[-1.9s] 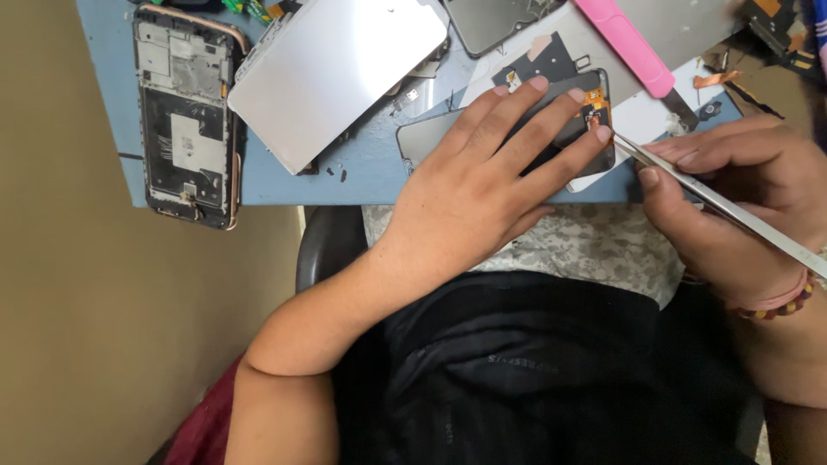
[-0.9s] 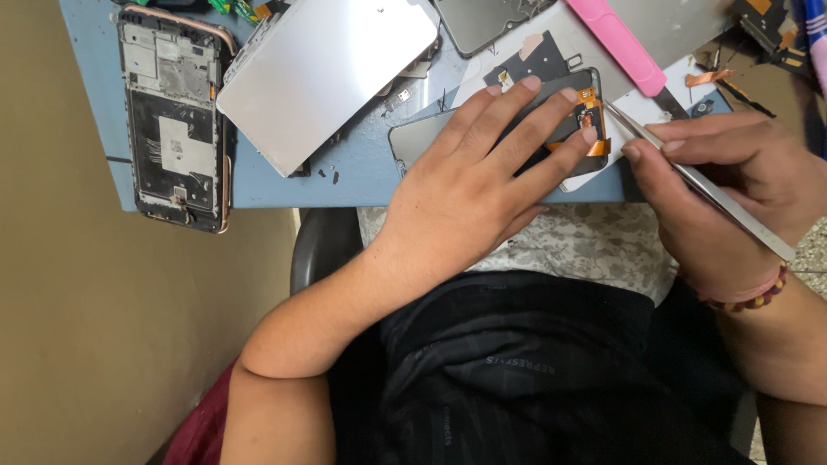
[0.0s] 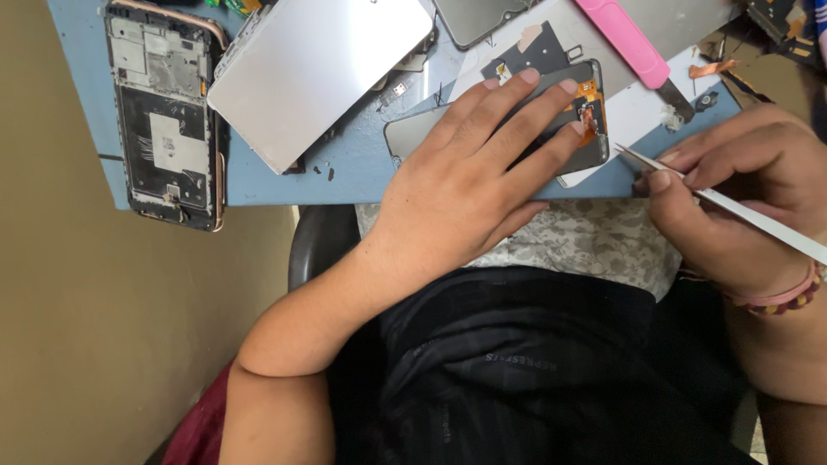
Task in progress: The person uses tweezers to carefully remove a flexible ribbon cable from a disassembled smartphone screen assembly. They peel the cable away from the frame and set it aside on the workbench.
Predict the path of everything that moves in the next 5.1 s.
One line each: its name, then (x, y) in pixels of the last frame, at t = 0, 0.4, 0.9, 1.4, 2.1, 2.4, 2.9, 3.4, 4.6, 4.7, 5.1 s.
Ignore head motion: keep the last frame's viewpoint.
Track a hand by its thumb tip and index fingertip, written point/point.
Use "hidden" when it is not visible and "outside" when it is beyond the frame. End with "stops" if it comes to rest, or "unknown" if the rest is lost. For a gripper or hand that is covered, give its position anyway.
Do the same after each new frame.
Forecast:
metal tweezers: (724, 201) (724, 200) (721, 197) (718, 192) (717, 192) (709, 204) (701, 205) (706, 202) (719, 169) (714, 173) (706, 181)
orange ribbon cable: (588, 111) (588, 111) (588, 111) (588, 111) (595, 112) (599, 108) (631, 94) (631, 97) (620, 89) (619, 90) (623, 102)
left hand: (538, 209)/(579, 124) (538, 209)/(579, 124) (538, 209)/(579, 123) (537, 208)/(577, 126) (539, 217)/(585, 109) (543, 214)/(579, 106) (538, 210)/(569, 103) unknown
right hand: (658, 177)/(701, 173) (655, 180)/(700, 176) (659, 176)/(702, 170) (654, 173)/(699, 168) (655, 176)/(695, 160) (639, 179)/(676, 168) (646, 176)/(687, 163) (651, 166)/(691, 157) (684, 158)/(714, 148) (674, 162)/(708, 151) (653, 164)/(691, 156)

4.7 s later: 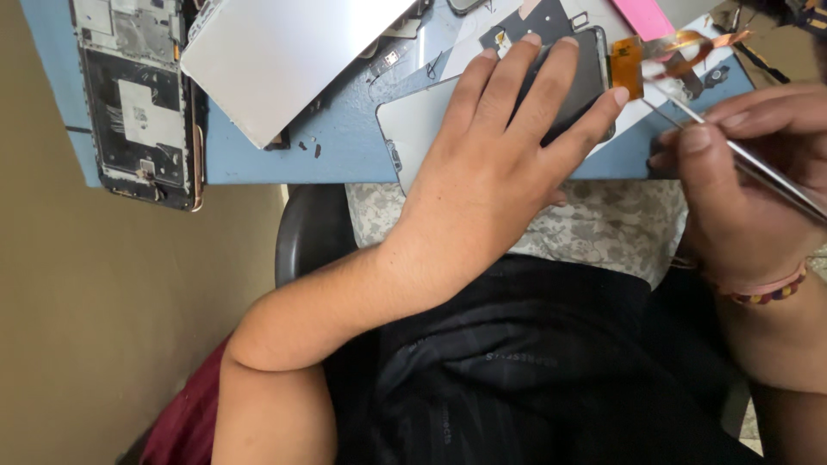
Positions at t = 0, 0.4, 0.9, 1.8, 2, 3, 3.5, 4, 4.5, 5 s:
metal tweezers: (740, 155) (730, 164) (732, 169) (721, 184) (724, 188) (704, 202) (665, 209) (634, 192) (636, 194) (640, 169)
left hand: (551, 170)/(620, 81) (548, 159)/(596, 97) (545, 162)/(590, 106) (543, 161)/(589, 121) (543, 161)/(589, 121) (547, 161)/(590, 123) (544, 160)/(590, 121) (549, 161)/(589, 118) (548, 165)/(592, 120) (578, 185)/(569, 113)
right hand: (696, 143)/(735, 132) (673, 145)/(715, 137) (670, 145)/(719, 136) (659, 162)/(705, 143) (657, 162)/(701, 144) (634, 168)/(671, 168) (618, 169)/(637, 170) (595, 168)/(623, 162) (618, 178)/(628, 167) (613, 155)/(631, 143)

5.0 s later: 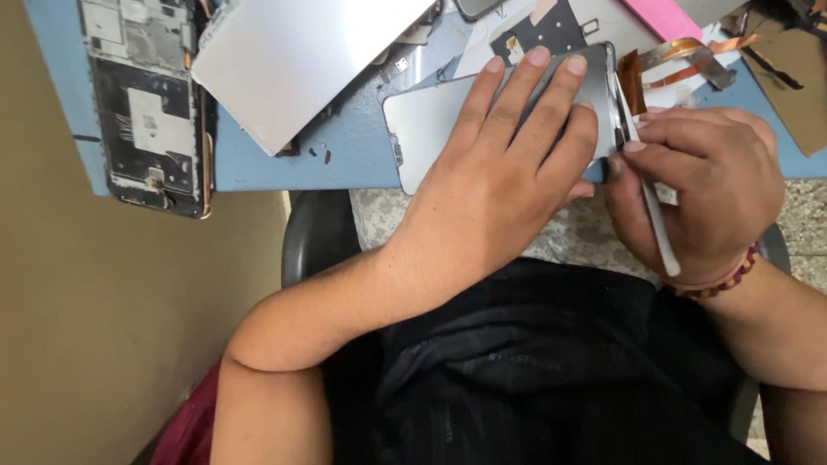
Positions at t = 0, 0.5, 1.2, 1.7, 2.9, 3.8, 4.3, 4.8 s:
metal tweezers: (643, 174) (660, 176) (674, 171) (666, 169) (713, 209) (693, 188) (714, 202) (733, 213)
left hand: (583, 190)/(574, 120) (589, 172)/(583, 100) (587, 171)/(579, 108) (584, 168)/(579, 105) (586, 176)/(582, 100) (570, 185)/(585, 114) stops
right hand: (617, 161)/(635, 148) (626, 162)/(654, 151) (630, 155)/(669, 149) (615, 159)/(658, 149) (643, 190)/(683, 172) (631, 177)/(664, 164) (665, 186)/(684, 160) (682, 209)/(724, 195)

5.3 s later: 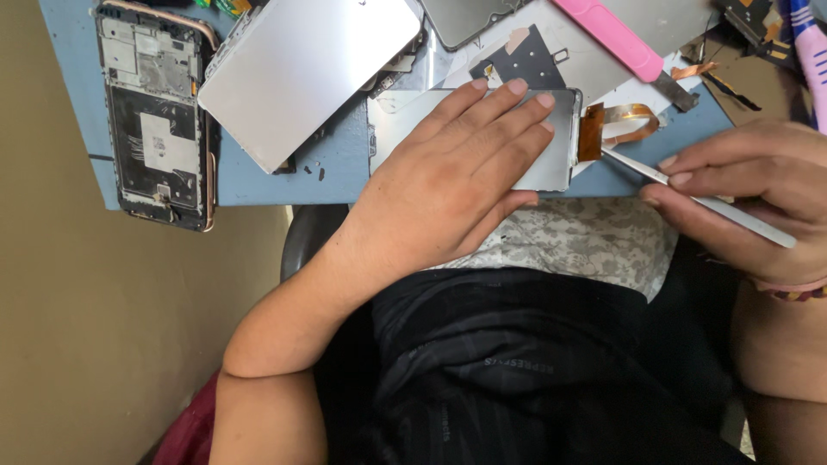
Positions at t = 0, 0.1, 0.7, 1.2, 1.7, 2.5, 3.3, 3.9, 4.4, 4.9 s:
metal tweezers: (698, 198) (691, 193) (679, 187) (671, 194) (705, 174) (686, 185) (676, 208) (672, 194) (668, 192) (677, 209)
left hand: (538, 196)/(545, 128) (534, 196)/(546, 130) (535, 196)/(548, 129) (536, 196)/(548, 130) (532, 200)/(548, 132) (532, 193)/(547, 131) (533, 194)/(552, 126) (533, 195)/(554, 127) (528, 201)/(554, 127) (531, 202)/(562, 118)
right hand: (642, 201)/(682, 183) (640, 198)/(679, 181) (626, 186)/(671, 177) (622, 193)/(655, 179) (650, 174)/(672, 151) (633, 186)/(665, 170) (626, 205)/(658, 185) (618, 183)/(644, 171) (611, 181)/(644, 167) (627, 206)/(656, 188)

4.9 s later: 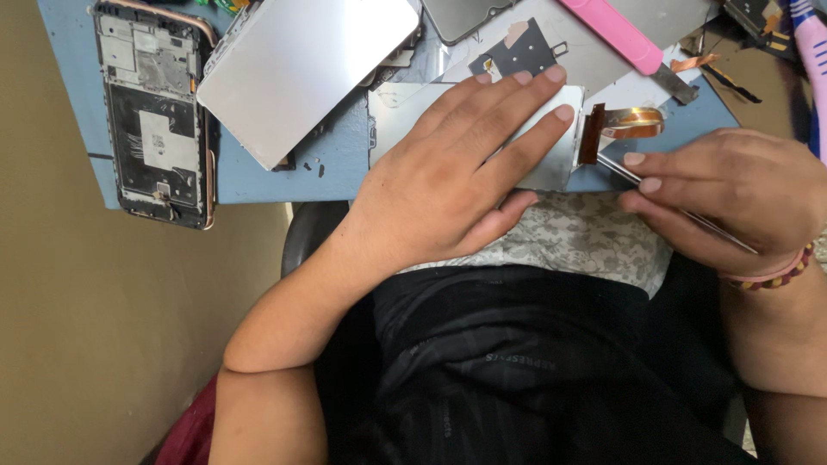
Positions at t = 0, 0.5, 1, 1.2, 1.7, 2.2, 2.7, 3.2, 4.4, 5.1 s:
metal tweezers: (676, 203) (668, 213) (668, 208) (679, 202) (777, 122) (701, 136) (681, 110) (670, 112) (662, 117) (636, 146)
left hand: (529, 197)/(559, 112) (538, 205)/(554, 85) (536, 205)/(538, 76) (538, 207)/(541, 77) (533, 195)/(561, 91) (534, 200)/(564, 97) (533, 203)/(564, 96) (535, 200)/(571, 103) (535, 203)/(576, 135) (536, 194)/(569, 120)
right hand: (625, 200)/(654, 181) (626, 225)/(648, 205) (625, 211)/(651, 196) (632, 199)/(664, 179) (800, 228)/(769, 145) (620, 168)/(646, 141) (622, 143)/(641, 134) (610, 147)/(626, 136) (607, 168)/(620, 137) (587, 164)/(608, 169)

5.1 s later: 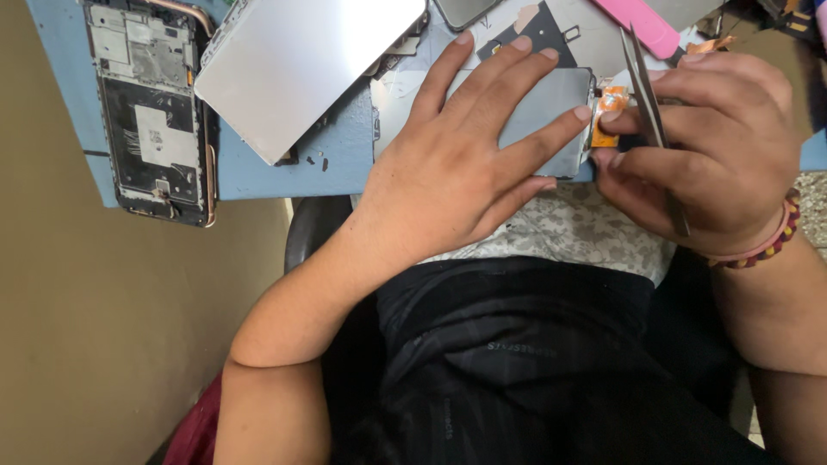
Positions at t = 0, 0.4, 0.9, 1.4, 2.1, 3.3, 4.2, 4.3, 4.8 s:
metal tweezers: (653, 132) (646, 135) (637, 136) (644, 136) (646, 134) (660, 129) (660, 127) (664, 125) (678, 122)
right hand: (601, 152)/(623, 155) (597, 152)/(619, 158) (591, 152)/(617, 157) (592, 149)/(615, 150) (597, 144)/(631, 160) (603, 141)/(638, 177) (593, 138)/(649, 189) (593, 137)/(650, 183) (601, 144)/(662, 163)

